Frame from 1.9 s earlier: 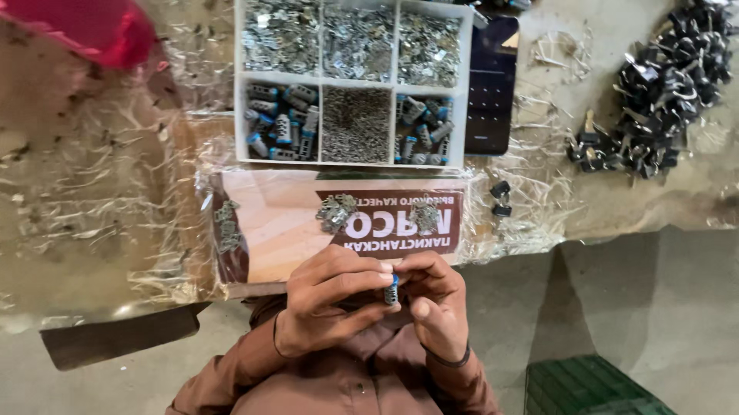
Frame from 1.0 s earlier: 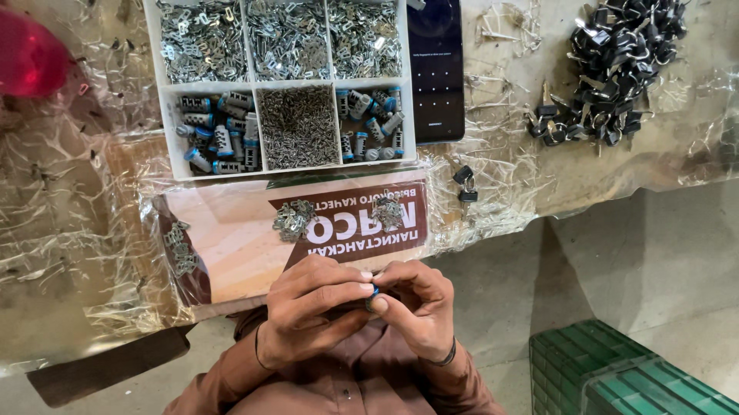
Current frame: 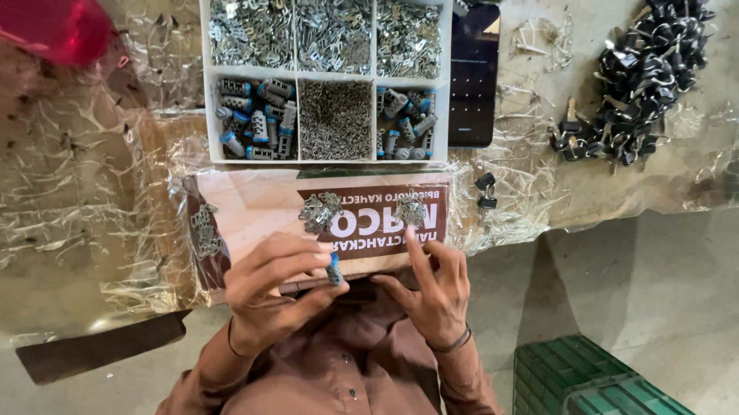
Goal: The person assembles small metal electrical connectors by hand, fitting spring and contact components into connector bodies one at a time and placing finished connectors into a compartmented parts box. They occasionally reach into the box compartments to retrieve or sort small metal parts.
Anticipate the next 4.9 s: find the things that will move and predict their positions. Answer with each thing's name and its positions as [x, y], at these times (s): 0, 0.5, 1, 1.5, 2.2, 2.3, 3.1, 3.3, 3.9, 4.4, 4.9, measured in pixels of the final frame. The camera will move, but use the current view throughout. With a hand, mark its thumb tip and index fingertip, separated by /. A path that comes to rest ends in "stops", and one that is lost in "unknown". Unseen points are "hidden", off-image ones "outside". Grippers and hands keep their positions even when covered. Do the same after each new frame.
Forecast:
grey lock cylinder with blue end: [334, 271] [375, 285] [379, 293] [388, 297] [388, 292] [377, 298] [224, 268] [181, 268] [191, 270] [293, 283] [357, 284]
left hand: [340, 285]/[322, 255] [371, 299]/[369, 268] [372, 308]/[376, 276] [379, 310]/[386, 281] [385, 307]/[384, 288] [378, 317]/[375, 293] [246, 246]/[220, 222] [202, 280]/[151, 259] [211, 280]/[166, 258] [304, 298]/[281, 269] [355, 300]/[352, 268]
right hand: [381, 276]/[412, 238] [402, 297]/[410, 294] [392, 295]/[401, 291] [400, 303]/[408, 299] [387, 305]/[401, 289] [386, 309]/[390, 286] [314, 294]/[307, 269] [288, 269]/[289, 248] [252, 262]/[260, 212] [348, 281]/[349, 274] [377, 289]/[391, 285]

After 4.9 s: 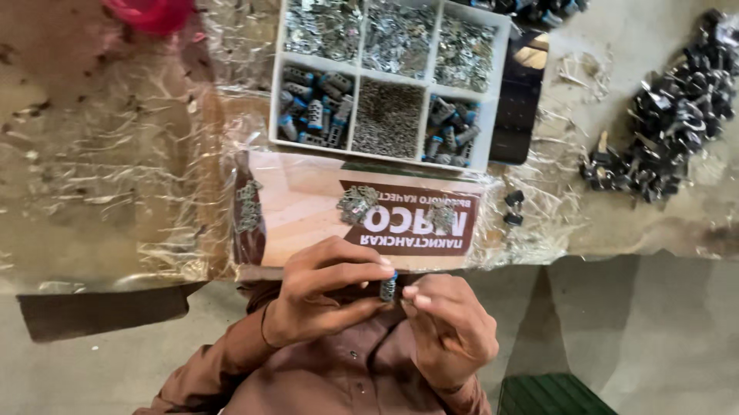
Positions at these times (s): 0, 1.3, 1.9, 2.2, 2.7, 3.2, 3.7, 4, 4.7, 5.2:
grey lock cylinder with blue end: [388, 287] [356, 273] [382, 282] [385, 284] [397, 287] [388, 265] [397, 260] [392, 270] hidden hidden
pair of black-headed keys: [513, 209] [513, 209] [513, 209] [513, 209] [513, 209] [518, 207] [439, 268] [416, 270] hidden hidden
small flat metal wafer: hidden hidden [409, 295] [395, 290] hidden hidden hidden hidden hidden hidden
left hand: [382, 303]/[386, 270] [357, 291]/[353, 256] [381, 300]/[376, 265] [387, 303]/[380, 265] [390, 300]/[391, 266] [382, 270]/[393, 253] [395, 270]/[399, 248] [387, 277]/[390, 258] [324, 243]/[307, 227] [328, 240]/[318, 228]
right hand: [404, 295]/[421, 292] [382, 276]/[384, 255] [418, 291]/[419, 285] [404, 291]/[404, 286] [408, 288]/[410, 266] [515, 209]/[538, 196] [439, 269]/[440, 256] [413, 269]/[412, 255] [503, 157]/[539, 98] [495, 112]/[544, 95]

